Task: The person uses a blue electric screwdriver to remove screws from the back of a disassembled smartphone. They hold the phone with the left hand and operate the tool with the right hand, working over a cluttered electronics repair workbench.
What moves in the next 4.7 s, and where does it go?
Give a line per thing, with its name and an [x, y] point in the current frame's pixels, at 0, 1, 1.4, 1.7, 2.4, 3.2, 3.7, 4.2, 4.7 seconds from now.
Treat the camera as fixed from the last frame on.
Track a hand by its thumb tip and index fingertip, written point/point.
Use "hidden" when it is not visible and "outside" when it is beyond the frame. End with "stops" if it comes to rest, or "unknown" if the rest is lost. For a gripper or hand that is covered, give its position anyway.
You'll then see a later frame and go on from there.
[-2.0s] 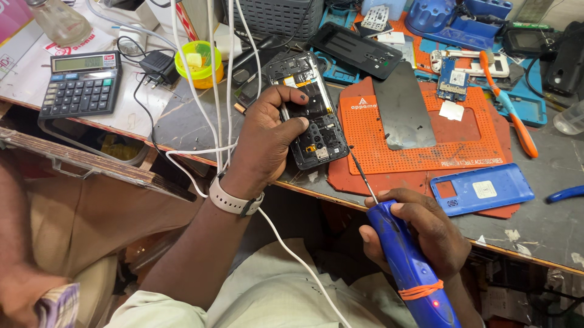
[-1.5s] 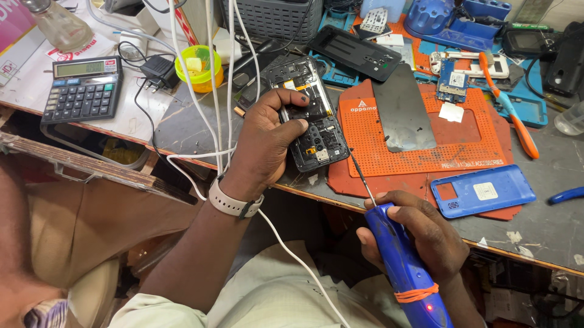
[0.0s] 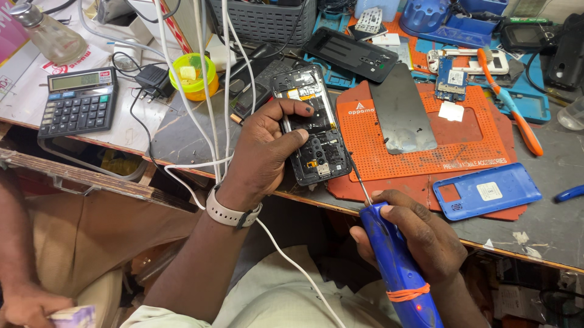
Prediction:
blue electric screwdriver: [399, 266] [408, 274] [408, 273] [409, 273] [404, 271] [401, 268] [401, 267] [405, 272] [413, 276]
left hand: [306, 135]/[309, 111] [300, 130]/[304, 105] [302, 131]/[304, 106] [301, 129]/[305, 105] [302, 132]/[307, 109] [307, 132]/[312, 109] [309, 134]/[314, 111] [303, 130]/[304, 103] [298, 127]/[296, 99]
right hand: [352, 227]/[391, 204] [356, 236]/[399, 215] [358, 235]/[398, 213] [359, 234]/[399, 212] [356, 231]/[396, 212] [356, 228]/[395, 209] [355, 227]/[393, 209] [360, 231]/[400, 213] [361, 234]/[404, 216]

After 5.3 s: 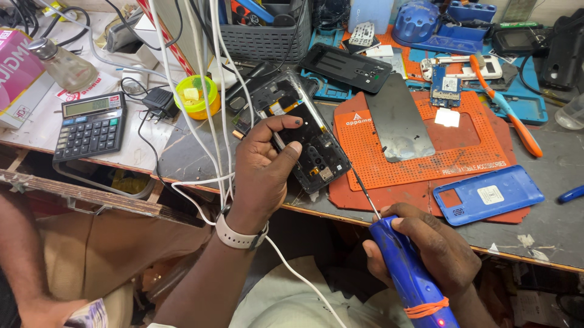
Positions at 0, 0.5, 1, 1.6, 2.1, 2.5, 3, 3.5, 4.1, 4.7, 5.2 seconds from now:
black disassembled smartphone frame: [299, 134] [300, 133] [302, 134] [307, 137] [309, 140] [310, 140] [311, 140] [319, 151] [321, 181] [321, 191] [320, 195]
blue electric screwdriver: [413, 279] [416, 276] [414, 273] [414, 273] [405, 279] [406, 277] [404, 273] [399, 272] [401, 263] [436, 267] [477, 262]
left hand: [299, 147]/[298, 122] [299, 146]/[299, 123] [301, 147]/[301, 123] [302, 150]/[303, 124] [301, 147]/[301, 122] [300, 147]/[302, 122] [302, 149]/[302, 123] [309, 159]/[316, 136] [308, 181]/[328, 165] [308, 188]/[330, 174] [305, 192]/[326, 178]
right hand: [362, 241]/[398, 215] [362, 236]/[399, 210] [360, 234]/[396, 206] [359, 234]/[396, 207] [356, 239]/[395, 219] [356, 239]/[395, 218] [356, 232]/[392, 211] [355, 230]/[391, 213] [361, 220]/[402, 204] [383, 227]/[424, 201] [419, 227]/[456, 199]

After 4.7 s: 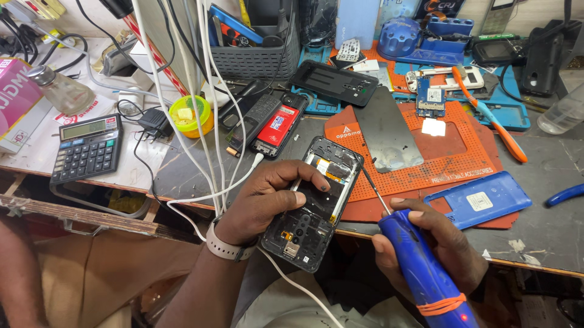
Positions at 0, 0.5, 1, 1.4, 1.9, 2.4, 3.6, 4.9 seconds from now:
black disassembled smartphone frame: [312, 204] [311, 208] [309, 218] [309, 221] [312, 228] [316, 225] [357, 197] [286, 163]
blue electric screwdriver: [425, 275] [464, 269] [502, 255] [497, 256] [479, 260] [491, 258] [488, 192] [438, 273]
left hand: [299, 201]/[321, 187] [296, 205]/[317, 191] [292, 214]/[314, 203] [291, 218]/[315, 209] [293, 226]/[318, 218] [300, 229]/[318, 219] [295, 197]/[309, 156] [283, 154]/[281, 139]
right hand: [373, 238]/[410, 211] [408, 237]/[441, 207] [448, 227]/[457, 205] [440, 229]/[456, 204] [418, 233]/[442, 201] [440, 239]/[456, 193] [423, 161]/[456, 133] [393, 248]/[430, 216]

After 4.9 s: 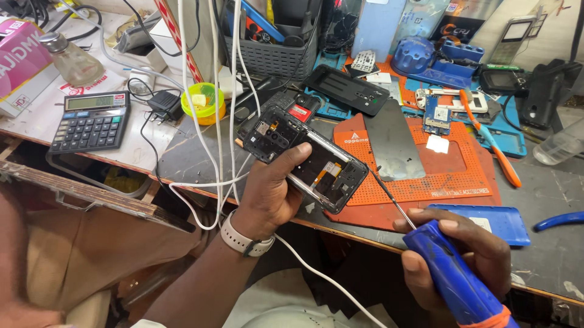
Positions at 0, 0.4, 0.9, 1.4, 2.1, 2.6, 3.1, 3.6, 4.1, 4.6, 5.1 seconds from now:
black disassembled smartphone frame: [306, 159] [307, 163] [312, 165] [313, 166] [317, 169] [318, 170] [320, 177] [324, 186] stops
blue electric screwdriver: [455, 281] [466, 279] [455, 282] [452, 282] [450, 283] [450, 282] [450, 283] [435, 280] [421, 283] [427, 282] [422, 280]
left hand: [305, 150]/[303, 135] [310, 154]/[305, 136] [312, 157]/[311, 140] [314, 158]/[313, 141] [315, 159]/[317, 144] [317, 161]/[316, 145] [320, 166]/[322, 150] [326, 178]/[331, 159] stops
right hand: [411, 253]/[451, 226] [415, 246]/[449, 221] [406, 250]/[441, 219] [400, 249]/[437, 218] [397, 250]/[434, 219] [398, 248]/[434, 217] [395, 252]/[432, 220] [384, 251]/[422, 219] [374, 252]/[415, 223] [383, 254]/[423, 228] [383, 257]/[414, 222]

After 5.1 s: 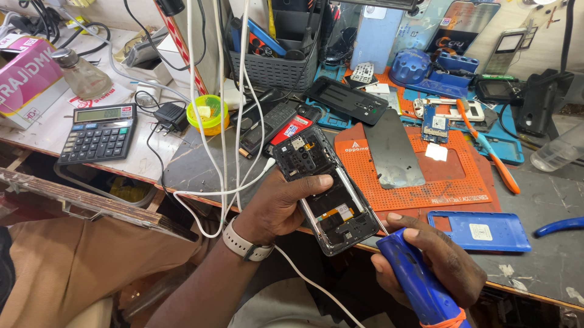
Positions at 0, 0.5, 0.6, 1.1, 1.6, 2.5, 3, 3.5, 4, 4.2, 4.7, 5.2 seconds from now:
black disassembled smartphone frame: [326, 190] [329, 192] [329, 194] [330, 192] [332, 193] [332, 198] [334, 200] [322, 183] [319, 181] [321, 181] [324, 186] [325, 186]
blue electric screwdriver: [421, 284] [420, 286] [423, 285] [425, 287] [425, 287] [443, 274] [447, 277] [462, 284] [479, 291] [478, 287] [466, 282] [451, 287]
left hand: [327, 180]/[333, 162] [330, 182]/[340, 165] [332, 184]/[340, 166] [333, 183]/[339, 164] [336, 186]/[342, 166] [338, 192]/[352, 168] [341, 197]/[359, 172] [327, 173]/[331, 154] [325, 173]/[329, 153] [326, 173]/[329, 152] [327, 178]/[333, 160] [327, 178]/[335, 159]
right hand: [383, 262]/[411, 226] [376, 259]/[412, 227] [381, 258]/[414, 226] [381, 262]/[420, 231] [379, 259]/[417, 226] [396, 239]/[435, 214] [392, 250]/[422, 216] [413, 257]/[446, 221] [420, 256]/[445, 225] [420, 257]/[446, 223] [413, 254]/[439, 222] [395, 255]/[429, 223]

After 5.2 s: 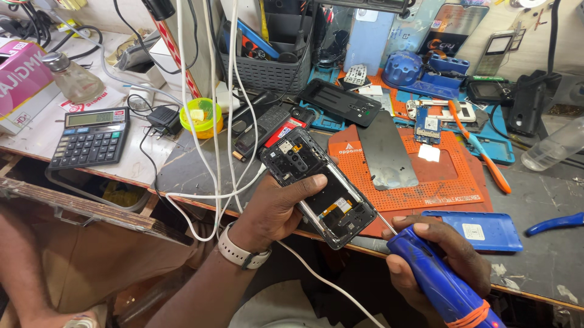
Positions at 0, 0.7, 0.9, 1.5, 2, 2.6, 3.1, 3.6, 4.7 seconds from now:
black disassembled smartphone frame: [318, 188] [320, 190] [317, 189] [318, 191] [319, 193] [322, 196] [325, 204] [325, 209] [323, 214]
blue electric screwdriver: [443, 285] [435, 286] [432, 285] [431, 283] [428, 283] [421, 282] [422, 279] [412, 263] [431, 263]
left hand: [320, 180]/[328, 161] [321, 180]/[329, 162] [318, 179]/[325, 161] [319, 181]/[328, 163] [321, 182]/[330, 164] [323, 184]/[334, 167] [328, 198]/[338, 172] [330, 202]/[342, 183] [327, 212]/[342, 184]
right hand: [389, 254]/[421, 222] [381, 255]/[418, 223] [379, 257]/[415, 225] [378, 257]/[416, 225] [379, 257]/[414, 222] [372, 256]/[407, 220] [373, 254]/[410, 219] [371, 241]/[400, 212] [378, 234]/[409, 203]

